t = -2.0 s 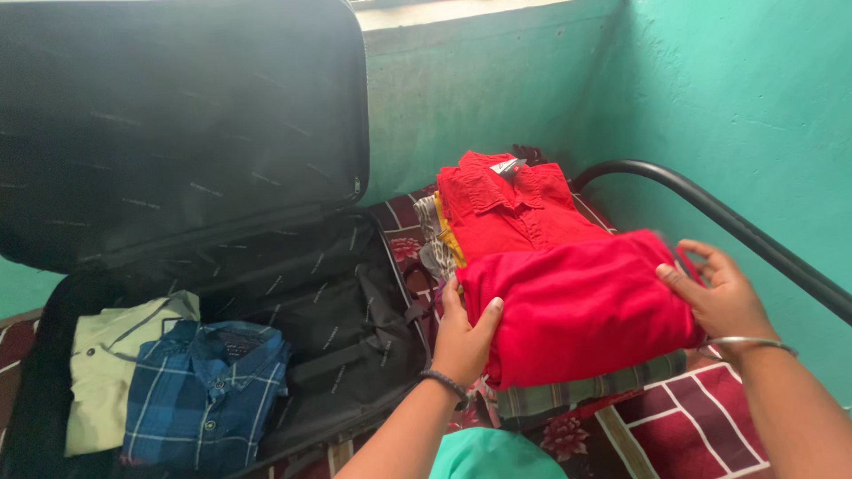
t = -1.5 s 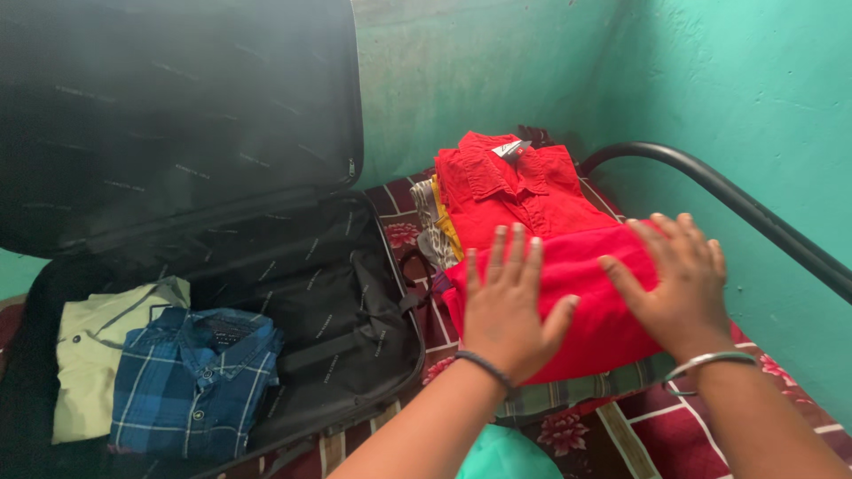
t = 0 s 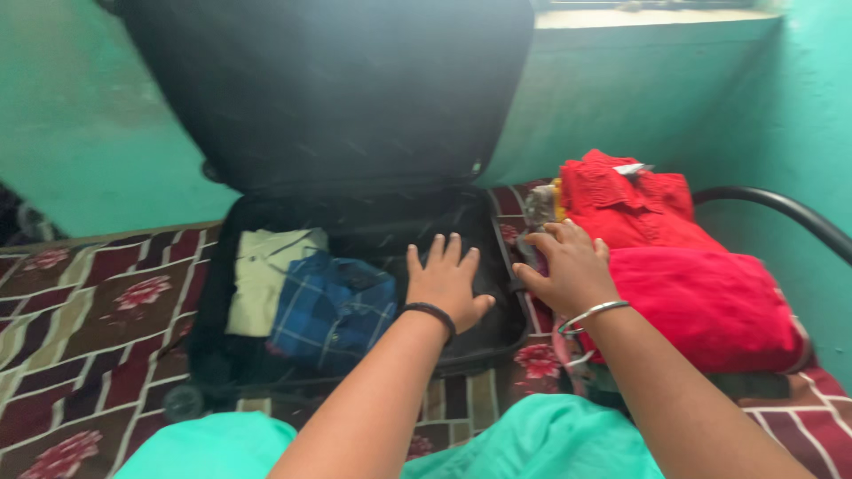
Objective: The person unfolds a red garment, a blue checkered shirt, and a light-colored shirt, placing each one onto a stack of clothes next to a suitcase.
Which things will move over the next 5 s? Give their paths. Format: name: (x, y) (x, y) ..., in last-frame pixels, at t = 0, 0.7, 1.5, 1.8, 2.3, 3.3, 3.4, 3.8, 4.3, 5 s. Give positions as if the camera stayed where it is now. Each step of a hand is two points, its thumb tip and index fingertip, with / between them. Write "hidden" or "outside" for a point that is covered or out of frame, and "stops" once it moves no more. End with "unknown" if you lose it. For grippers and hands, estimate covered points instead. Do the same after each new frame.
blue checkered shirt: (335, 313) (340, 307) (352, 299) (332, 275) (347, 302) (395, 296) (395, 296) (371, 291) (381, 294) (402, 292)
left hand: (490, 302)/(472, 248) (346, 313)/(323, 283) (364, 299)/(344, 297) (301, 262)/(347, 276) (324, 285)/(351, 280) (323, 298)/(303, 293) (316, 301)/(299, 287) (280, 284)/(256, 263) (344, 320)/(335, 292) (333, 308)/(321, 290)
right hand: (518, 272)/(531, 241) (374, 306)/(389, 289) (374, 293)/(380, 296) (358, 295)/(365, 260) (349, 308)/(378, 284) (459, 304)/(477, 278) (440, 318)/(469, 278) (425, 329)/(444, 284) (491, 264)/(506, 247) (459, 293)/(485, 269)

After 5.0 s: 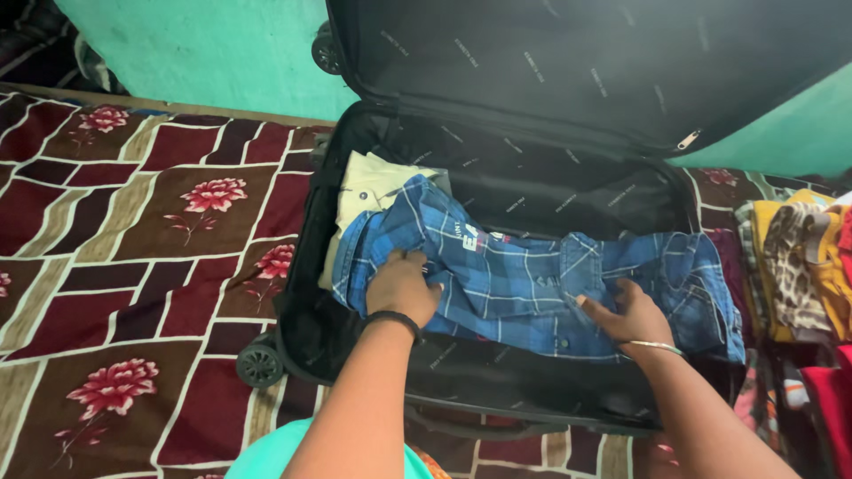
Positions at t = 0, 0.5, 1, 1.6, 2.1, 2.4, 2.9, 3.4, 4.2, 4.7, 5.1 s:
blue checkered shirt: (519, 286) (514, 277) (528, 271) (530, 269) (525, 270) (527, 272) (514, 282) (514, 286) (493, 290) stops
left hand: (436, 287)/(423, 257) (429, 295)/(428, 261) (444, 283)/(440, 274) (427, 289)/(413, 292) (413, 307)/(398, 303) (387, 319)/(382, 308) (439, 320)/(421, 299) (443, 317)/(424, 298) (437, 310)/(433, 292) (434, 310)/(429, 289) (428, 303)/(427, 290)
right hand: (583, 304)/(622, 282) (637, 209)/(633, 210) (534, 339)/(538, 289) (567, 312)/(567, 289) (549, 342)/(532, 298) (553, 345)/(539, 310) (574, 316)/(577, 289) (612, 320)/(622, 285) (665, 360)/(682, 334) (654, 370)/(671, 341) (680, 368)/(692, 337)

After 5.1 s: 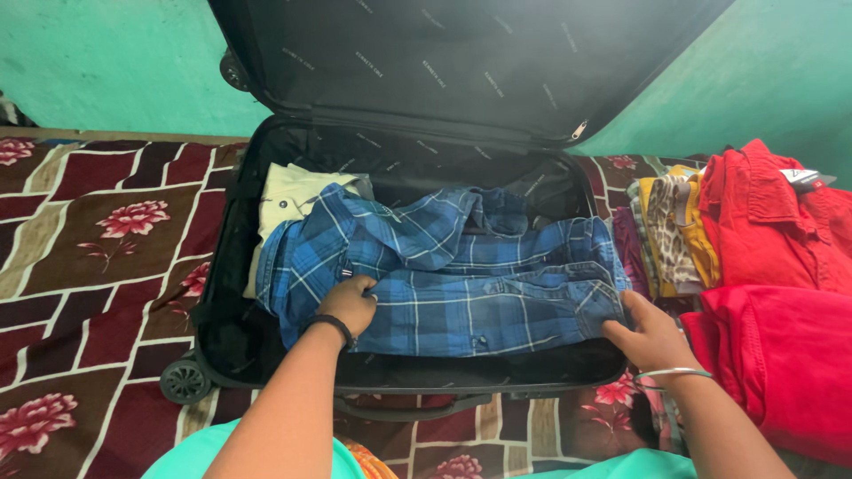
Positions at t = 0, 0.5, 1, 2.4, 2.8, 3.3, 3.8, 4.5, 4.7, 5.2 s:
blue checkered shirt: (437, 277) (441, 282) (453, 281) (457, 280) (448, 282) (447, 283) (454, 285) (453, 283) (450, 284) (463, 280)
left hand: (376, 297)/(375, 285) (377, 300)/(379, 277) (403, 304)/(410, 283) (410, 270)/(409, 257) (379, 242)/(374, 238) (375, 221)/(377, 238) (318, 213)/(324, 225) (344, 346)/(332, 325) (337, 320)/(333, 311) (345, 330)/(326, 323)
right hand: (605, 326)/(615, 297) (598, 331)/(613, 289) (537, 323)/(531, 293) (546, 276)/(544, 261) (469, 221)/(475, 238) (479, 240)/(480, 221) (487, 255)/(489, 247) (476, 261)/(492, 258) (458, 279)/(490, 251) (365, 303)/(366, 291)

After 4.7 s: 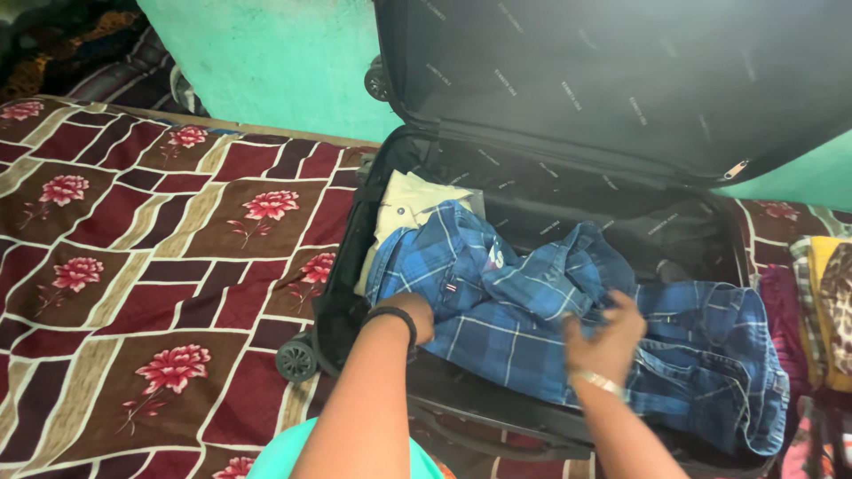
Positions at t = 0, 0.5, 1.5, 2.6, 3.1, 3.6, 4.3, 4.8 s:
left hand: (424, 333)/(420, 322) (432, 344)/(413, 334) (402, 295)/(397, 294) (472, 274)/(473, 244) (506, 330)/(517, 301) (502, 336)/(500, 313) (502, 337)/(500, 313) (501, 330)/(500, 312)
right hand: (556, 316)/(597, 293) (457, 322)/(459, 311) (454, 335)/(452, 311) (609, 260)/(615, 239) (682, 293)/(713, 246) (698, 319)/(720, 273) (717, 309)/(700, 308) (710, 311)/(706, 301)

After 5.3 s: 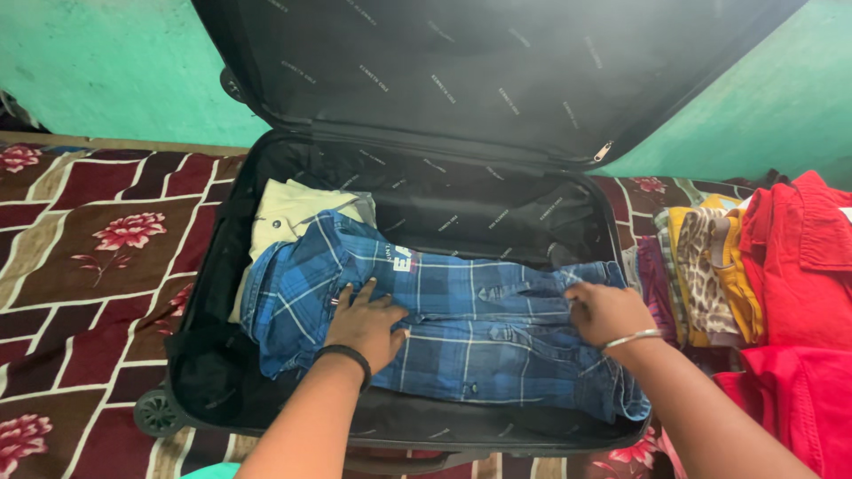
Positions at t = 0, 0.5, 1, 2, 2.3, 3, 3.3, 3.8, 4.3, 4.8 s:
blue checkered shirt: (446, 319) (446, 320) (446, 321) (449, 321) (448, 320) (447, 321) (450, 324) (432, 316) (423, 320) (418, 322)
left hand: (404, 335)/(403, 315) (404, 336)/(404, 315) (405, 335)/(405, 315) (406, 335)/(406, 317) (405, 336)/(406, 316) (405, 336)/(405, 318) (405, 341)/(408, 310) (576, 354)/(549, 314) (604, 320)/(582, 342) (555, 288)/(563, 319)
right hand: (575, 307)/(570, 296) (581, 286)/(574, 247) (569, 313)/(583, 298) (585, 283)/(563, 250) (583, 284)/(557, 247) (580, 297)/(590, 270) (593, 302)/(591, 265) (605, 330)/(648, 300) (608, 354)/(632, 329) (575, 347)/(581, 329)

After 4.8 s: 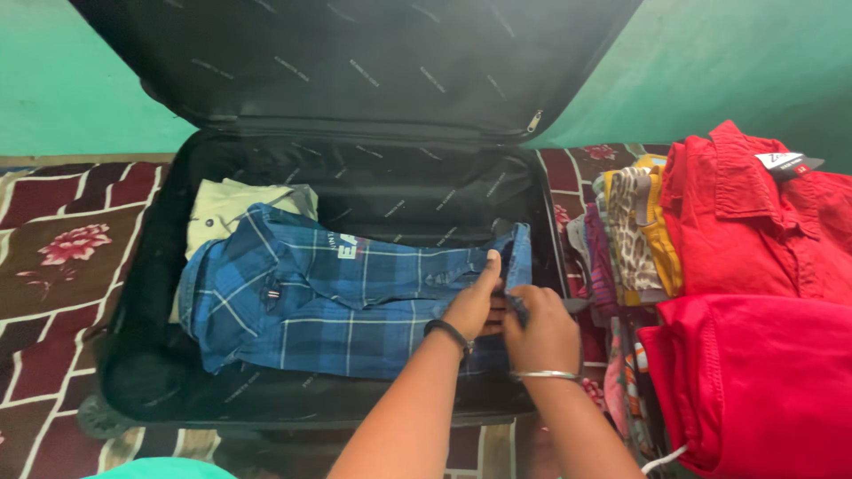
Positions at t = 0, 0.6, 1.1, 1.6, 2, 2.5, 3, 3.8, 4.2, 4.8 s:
blue checkered shirt: (359, 301) (342, 299) (342, 299) (343, 298) (324, 296) (284, 282) (314, 281) (315, 293) (308, 271) (331, 307)
left hand: (491, 255)/(510, 287) (425, 286)/(430, 300) (455, 301)/(429, 268) (472, 298)/(462, 296) (444, 259)/(447, 283) (289, 258)/(311, 264) (274, 268)/(272, 261) (253, 276)/(244, 271) (211, 224)/(284, 241) (287, 253)/(331, 258)
right hand: (511, 311)/(515, 293) (486, 311)/(504, 289) (478, 304)/(490, 308) (490, 307)/(492, 304) (430, 332)/(453, 273) (313, 339)/(330, 282) (377, 286)/(407, 273) (335, 304)/(359, 271) (319, 322)/(301, 267) (367, 414)/(298, 392)

